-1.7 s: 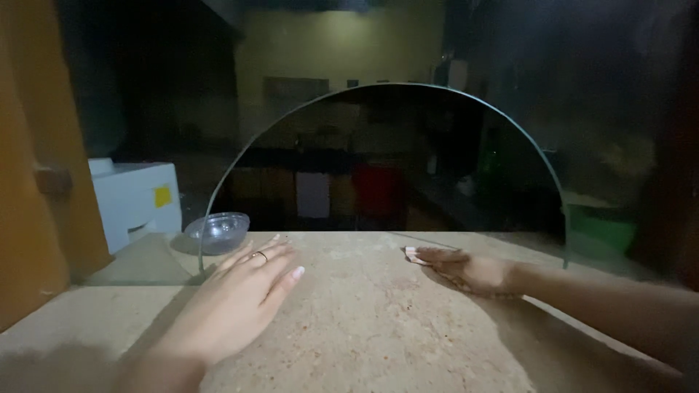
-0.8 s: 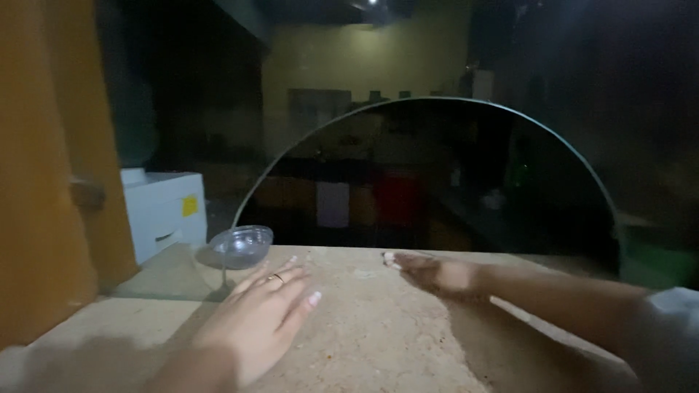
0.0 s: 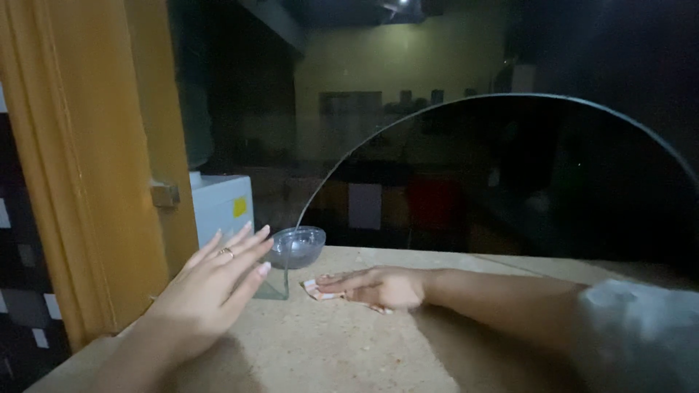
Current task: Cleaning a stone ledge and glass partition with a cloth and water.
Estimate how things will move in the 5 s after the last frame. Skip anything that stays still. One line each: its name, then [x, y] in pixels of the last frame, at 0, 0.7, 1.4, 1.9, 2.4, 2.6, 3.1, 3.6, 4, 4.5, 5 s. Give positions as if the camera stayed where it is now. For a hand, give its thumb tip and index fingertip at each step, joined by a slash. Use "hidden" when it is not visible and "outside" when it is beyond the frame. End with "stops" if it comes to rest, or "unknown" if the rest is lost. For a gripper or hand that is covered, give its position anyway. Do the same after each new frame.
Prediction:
white and orange striped cloth: [323, 290] [295, 247] [284, 288] [274, 277] [280, 246] [313, 245] [364, 253] [347, 303] [366, 272] [376, 286] [390, 342]
clear plastic bowl: [294, 248] [289, 226] hidden hidden hidden hidden hidden hidden hidden hidden hidden
left hand: [265, 269]/[269, 236] [242, 257]/[251, 232] [208, 272]/[231, 232] [209, 276]/[233, 242] [213, 280]/[236, 239] [213, 271]/[230, 237] [209, 269]/[225, 236] [236, 270]/[252, 225] [252, 273]/[269, 221] [245, 268]/[263, 220] [258, 278]/[286, 233]
right hand: [344, 295]/[316, 289] [301, 258]/[291, 251] [250, 287]/[236, 286] [231, 272]/[225, 270] [278, 256]/[268, 245] [316, 250]/[312, 246] [360, 276]/[352, 261] [374, 316]/[345, 304] [380, 279]/[362, 271] [398, 299]/[373, 284] [424, 365]/[383, 344]

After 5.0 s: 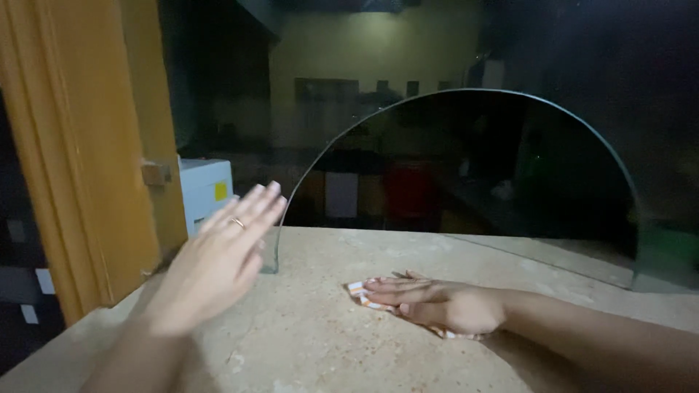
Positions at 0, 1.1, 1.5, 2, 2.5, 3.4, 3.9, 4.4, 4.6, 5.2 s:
white and orange striped cloth: [369, 296] [412, 291] [457, 306] [564, 309] [491, 284] [541, 285] [637, 315] [620, 299] [673, 299] [687, 293]
left hand: [256, 241]/[281, 203] [278, 259]/[308, 219] [300, 280]/[337, 249] [489, 314]/[465, 267] [482, 291]/[463, 255] [476, 286]/[458, 249] [521, 297]/[502, 250] [622, 340]/[571, 287] [618, 340]/[567, 287] [623, 352]/[551, 291]
right hand: [397, 311]/[363, 300] [416, 307]/[407, 283] [464, 342]/[445, 309] [574, 333]/[560, 330] [496, 305]/[481, 283] [550, 309]/[530, 286] [664, 341]/[616, 316] [632, 318]/[601, 298] [684, 319]/[653, 299] [687, 308]/[672, 290]

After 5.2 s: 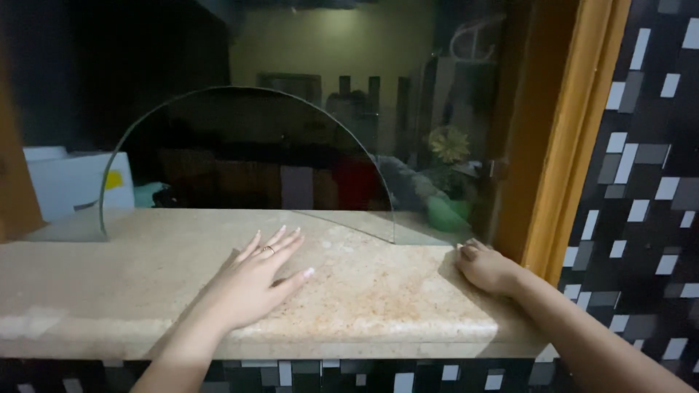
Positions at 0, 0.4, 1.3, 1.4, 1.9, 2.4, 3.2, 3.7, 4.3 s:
white and orange striped cloth: [464, 248] [436, 246] [407, 254] [407, 253] [390, 250] [387, 248] [470, 247] [464, 249] [408, 250]
left hand: [312, 274]/[299, 239] [313, 273]/[306, 239] [307, 272]/[308, 246] [306, 271]/[307, 247] [302, 270]/[309, 243] [314, 279]/[306, 249] stops
right hand: [458, 259]/[461, 247] [425, 258]/[429, 246] [398, 265]/[408, 259] [398, 261]/[408, 258] [382, 265]/[388, 255] [375, 264]/[378, 252] [455, 262]/[459, 246] [456, 274]/[457, 251] [406, 280]/[405, 255]

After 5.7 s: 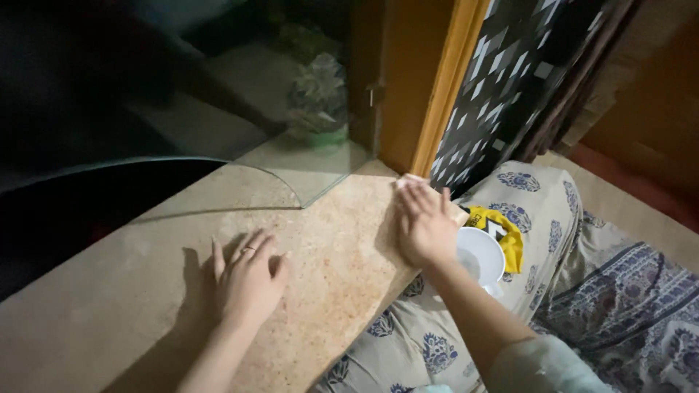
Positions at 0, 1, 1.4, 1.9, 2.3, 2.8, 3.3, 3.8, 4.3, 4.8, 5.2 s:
white and orange striped cloth: [410, 184] [379, 163] [410, 181] [420, 181] [432, 188] [442, 196] [451, 204] [447, 197] [383, 210] [382, 175] [301, 229]
right hand: [402, 212]/[404, 186] [369, 185]/[370, 160] [403, 208]/[410, 184] [415, 182]/[427, 187] [421, 204]/[432, 190] [439, 182]/[444, 200] [444, 208]/[455, 204] [447, 199]/[454, 204] [386, 250]/[383, 216] [383, 204]/[382, 176] [317, 267]/[305, 239]

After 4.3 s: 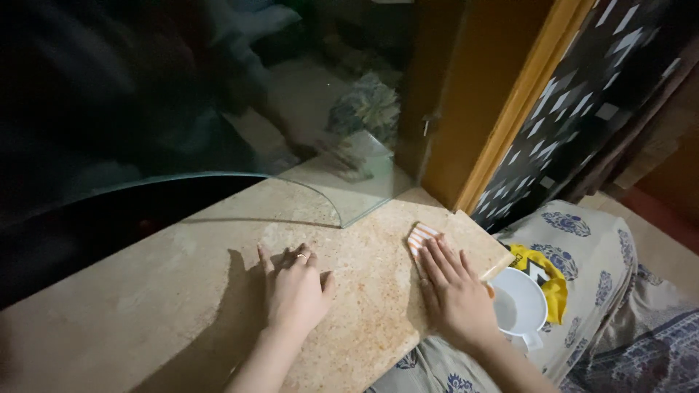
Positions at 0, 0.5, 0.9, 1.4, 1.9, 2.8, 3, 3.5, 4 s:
white and orange striped cloth: [424, 240] [425, 203] [340, 249] [397, 206] [303, 260] [284, 268] [244, 305] [280, 341] outside
left hand: [330, 274]/[310, 249] [329, 277]/[310, 252] [318, 274]/[308, 252] [287, 302]/[266, 268] [249, 371]/[218, 333] outside outside outside outside
right hand: [424, 282]/[423, 246] [423, 233]/[424, 204] [351, 290]/[342, 259] [394, 233]/[399, 207] [310, 296]/[310, 257] [294, 310]/[288, 271] [257, 350]/[249, 307] [310, 378]/[288, 345] outside

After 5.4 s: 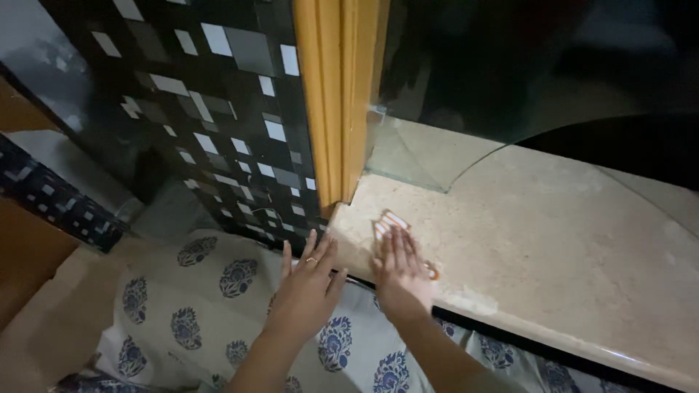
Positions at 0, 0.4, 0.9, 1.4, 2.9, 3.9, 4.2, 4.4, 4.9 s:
white and orange striped cloth: [390, 227] [342, 217] [354, 234] [345, 235] [385, 236] [499, 304] [602, 348] [669, 385] outside
left hand: [345, 273]/[331, 240] [338, 267]/[325, 232] [313, 254]/[300, 222] [320, 257]/[304, 228] [339, 231]/[323, 196] [426, 277]/[418, 231] [532, 323]/[523, 276] [584, 350]/[571, 303] outside
right hand: [376, 261]/[391, 232] [333, 260]/[338, 220] [380, 295]/[354, 241] [335, 282]/[315, 270] [399, 275]/[384, 244] [509, 288]/[488, 294] [620, 340]/[595, 335] [697, 376]/[664, 360] outside

